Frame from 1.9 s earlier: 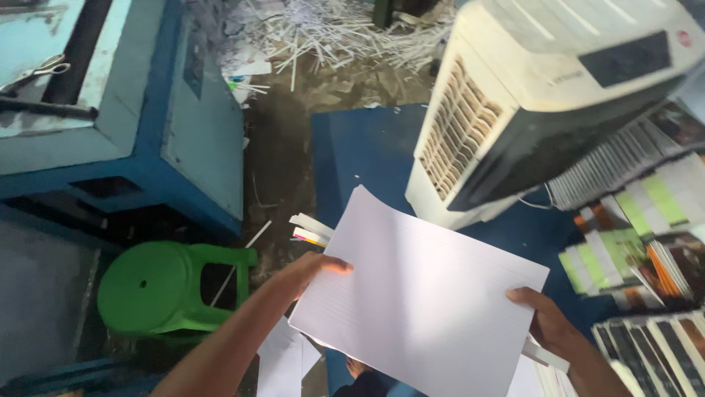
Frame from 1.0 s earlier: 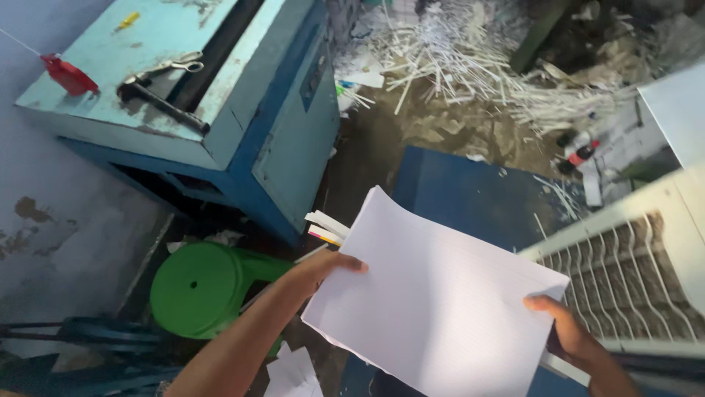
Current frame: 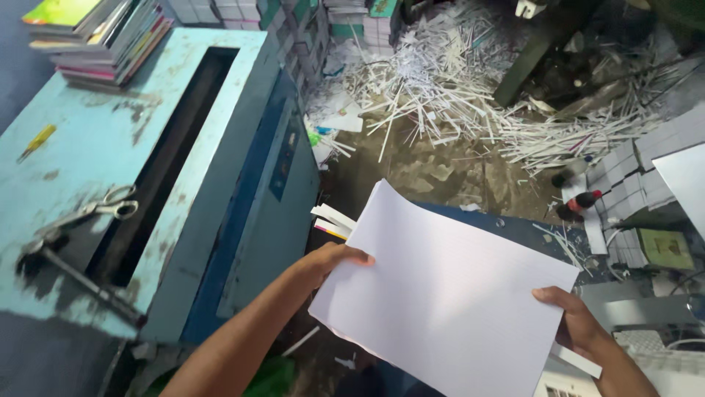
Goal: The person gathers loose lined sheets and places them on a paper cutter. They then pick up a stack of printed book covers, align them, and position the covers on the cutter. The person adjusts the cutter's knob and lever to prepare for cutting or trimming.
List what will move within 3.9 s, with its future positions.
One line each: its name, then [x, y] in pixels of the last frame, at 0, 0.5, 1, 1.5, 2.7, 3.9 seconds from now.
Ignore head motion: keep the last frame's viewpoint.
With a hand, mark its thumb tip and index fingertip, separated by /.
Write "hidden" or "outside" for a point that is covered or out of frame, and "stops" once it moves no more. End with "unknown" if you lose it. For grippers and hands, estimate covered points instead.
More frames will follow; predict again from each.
stack of white lined sheets: [443, 293] [446, 202] [457, 141] [452, 82] outside outside
left hand: [367, 264]/[372, 265] [377, 169]/[379, 181] [398, 115]/[399, 129] [401, 50]/[404, 65] outside outside
right hand: [540, 292]/[520, 290] [528, 196]/[510, 205] [534, 133]/[521, 140] [521, 84]/[515, 95] outside outside

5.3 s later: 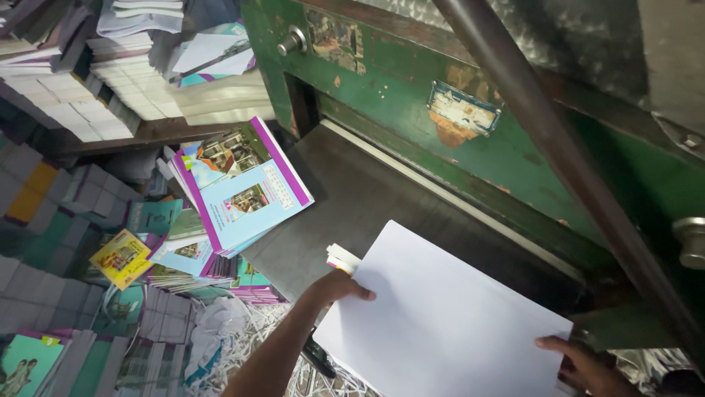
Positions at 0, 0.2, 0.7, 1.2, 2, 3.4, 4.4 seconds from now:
stack of white lined sheets: [443, 320] [444, 324] [456, 336] [456, 347] stops
left hand: [370, 299]/[361, 285] [374, 300]/[368, 285] [383, 298]/[363, 285] [386, 300]/[363, 276] [389, 302]/[381, 267] [389, 302]/[383, 267] [393, 371]/[399, 340]
right hand: [538, 352]/[542, 333] [547, 361]/[551, 341] [546, 340]/[573, 329] [542, 344]/[604, 332] [481, 376]/[522, 358] [482, 375]/[526, 356] [504, 395]/[545, 369]

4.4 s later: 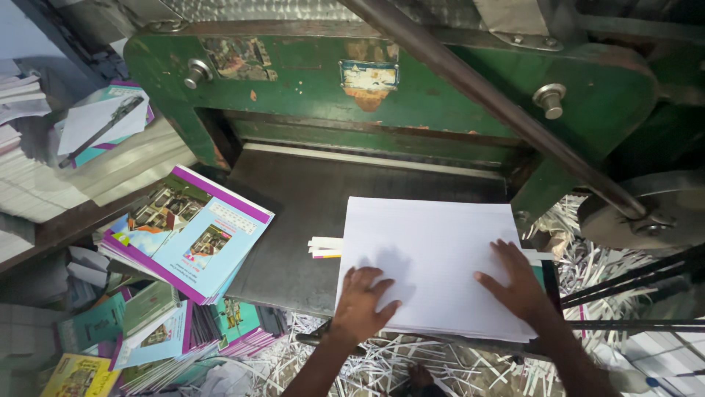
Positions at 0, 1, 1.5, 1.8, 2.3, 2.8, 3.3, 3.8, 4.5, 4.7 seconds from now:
left hand: [397, 305]/[390, 281] [357, 330]/[352, 291] [357, 282]/[358, 278] [367, 278]/[366, 272] [367, 280]/[368, 273] [366, 292]/[342, 273] [374, 292]/[370, 270] [377, 294]/[372, 270] stops
right hand: [477, 279]/[493, 246] [518, 346]/[527, 288] [525, 285]/[519, 295] [523, 278]/[517, 297] [511, 295]/[527, 302] [513, 302]/[533, 297] [513, 300]/[534, 270] [514, 301]/[535, 272] [498, 280]/[506, 261] [488, 288]/[496, 272]

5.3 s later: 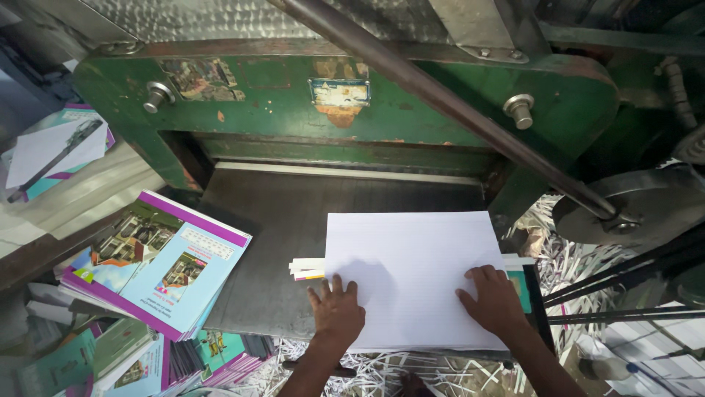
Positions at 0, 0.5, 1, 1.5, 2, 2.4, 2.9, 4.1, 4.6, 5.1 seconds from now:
left hand: [359, 309]/[349, 284] [356, 310]/[350, 284] [356, 313]/[350, 280] [342, 297]/[336, 284] [270, 324]/[271, 316] [210, 363]/[218, 353] [171, 352]/[179, 345] [171, 328]/[179, 327] stops
right hand: [461, 293]/[471, 277] [461, 295]/[471, 277] [464, 296]/[473, 277] [459, 286]/[473, 277] [461, 282]/[469, 272] [435, 262]/[450, 265] [313, 287]/[321, 289] [219, 296]/[230, 309] [218, 295]/[221, 306] [223, 294]/[234, 303]

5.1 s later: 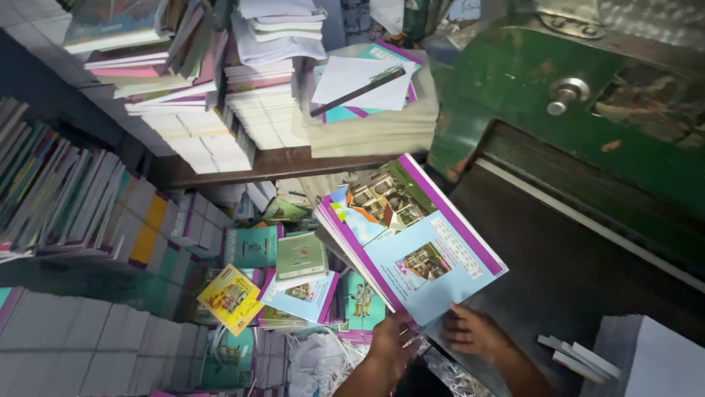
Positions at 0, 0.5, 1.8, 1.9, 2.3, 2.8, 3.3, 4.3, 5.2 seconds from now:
stack of blue and purple book covers: [411, 237] [412, 235] [415, 234] [415, 234] [416, 234] [415, 235] [415, 236] [417, 234] [424, 233]
left hand: [404, 314]/[408, 312] [416, 303]/[416, 303] [422, 311]/[422, 303] [420, 310]/[422, 305] [418, 311]/[424, 307] [422, 312]/[422, 307] [410, 318]/[415, 315] [407, 315]/[414, 311] [388, 309]/[391, 317]
right hand: [455, 305]/[448, 313] [467, 288]/[460, 301] [465, 291]/[462, 297] [466, 290]/[462, 296] [467, 286]/[464, 295] [467, 285]/[460, 298] [467, 284]/[462, 299] [468, 285]/[467, 291] [484, 275]/[484, 279]

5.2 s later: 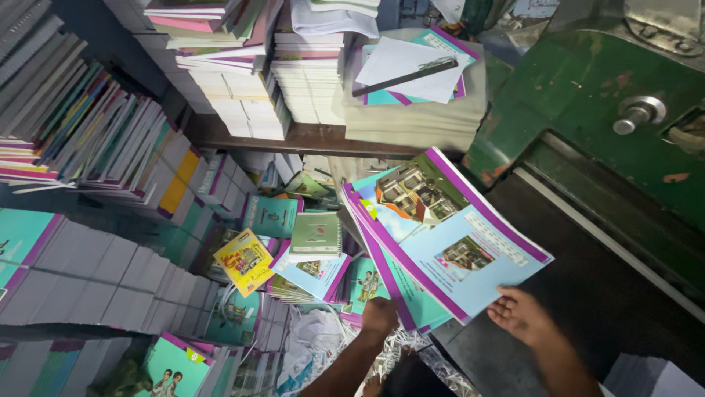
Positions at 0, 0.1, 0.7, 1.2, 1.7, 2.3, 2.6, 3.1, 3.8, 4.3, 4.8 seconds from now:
stack of blue and purple book covers: [446, 234] [449, 233] [445, 235] [440, 237] [441, 232] [448, 229] [447, 236] [441, 240] [431, 241] [430, 248] [436, 247]
left hand: [396, 302]/[398, 310] [390, 303]/[392, 311] [396, 304]/[395, 314] [401, 309]/[403, 311] [366, 271]/[369, 271] [377, 172]/[376, 171] [395, 170]/[383, 156] [400, 184]/[389, 180] [373, 205]/[371, 205] [362, 224]/[364, 223] [372, 216]/[375, 200]
right hand: [501, 288]/[499, 292] [508, 284]/[506, 289] [499, 289]/[495, 295] [474, 297]/[469, 303] [470, 294]/[470, 304] [493, 291]/[490, 299] [493, 292]/[490, 301] [495, 292]/[491, 305] [499, 279]/[498, 285] [499, 259]/[496, 280] [503, 266]/[500, 273]

